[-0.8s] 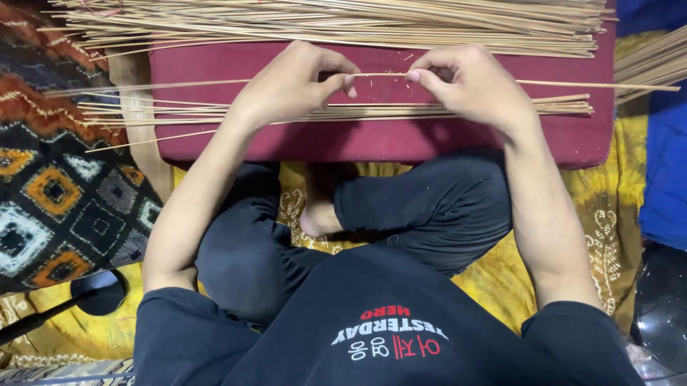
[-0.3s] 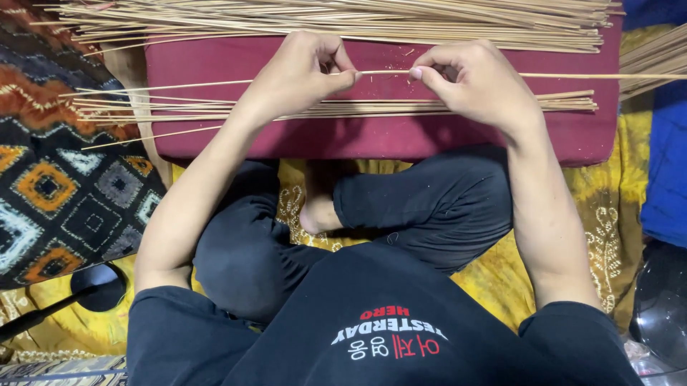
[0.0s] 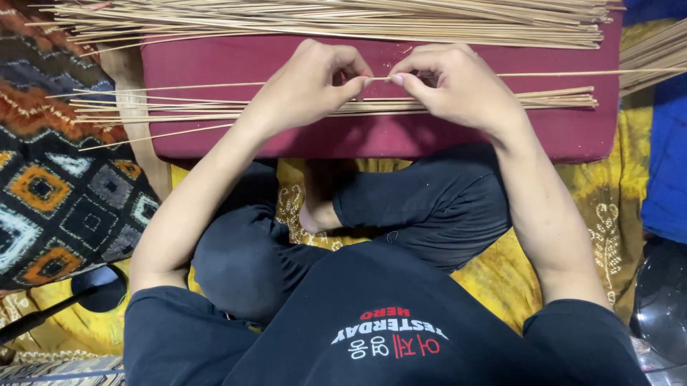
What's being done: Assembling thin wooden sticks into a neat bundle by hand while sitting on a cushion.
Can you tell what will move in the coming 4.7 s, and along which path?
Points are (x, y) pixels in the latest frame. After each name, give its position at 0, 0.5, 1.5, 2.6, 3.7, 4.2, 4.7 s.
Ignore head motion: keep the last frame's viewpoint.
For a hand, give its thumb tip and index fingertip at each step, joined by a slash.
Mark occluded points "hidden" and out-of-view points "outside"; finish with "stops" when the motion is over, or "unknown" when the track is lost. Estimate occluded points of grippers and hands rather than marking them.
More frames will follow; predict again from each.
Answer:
single thin wooden stick: (375, 79) (372, 79) (383, 74) (387, 74) (387, 73) (408, 72) (468, 84)
left hand: (369, 80)/(371, 86) (364, 78)/(376, 81) (339, 78)/(355, 81) (343, 79)/(344, 90) (353, 71)/(353, 84) (359, 77)/(362, 78) (351, 77)/(358, 74)
right hand: (393, 78)/(386, 81) (393, 80)/(395, 88) (399, 76)/(395, 77) (400, 76)/(397, 76) (398, 77)/(393, 77) (402, 73)/(401, 74) (389, 79)/(386, 78)

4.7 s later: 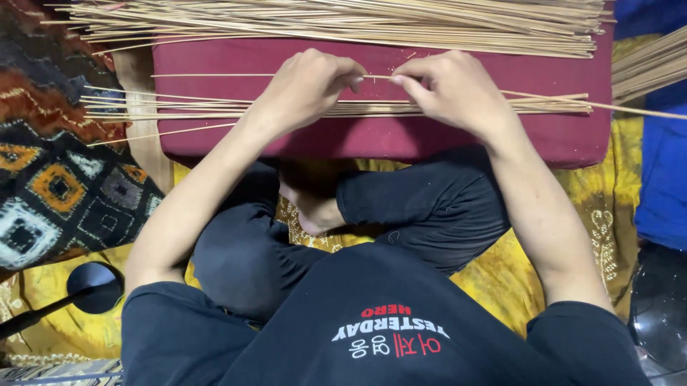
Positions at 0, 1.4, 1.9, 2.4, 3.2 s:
single thin wooden stick: (470, 86) (551, 109) (617, 107) (637, 149) (650, 138)
left hand: (358, 77)/(364, 75) (357, 86)/(363, 98) (340, 76)/(344, 87) (344, 81)/(350, 95) (355, 98)/(360, 102)
right hand: (395, 80)/(391, 80) (388, 89)/(374, 85) (400, 80)/(386, 79) (387, 87)/(376, 90) (375, 101)/(369, 100)

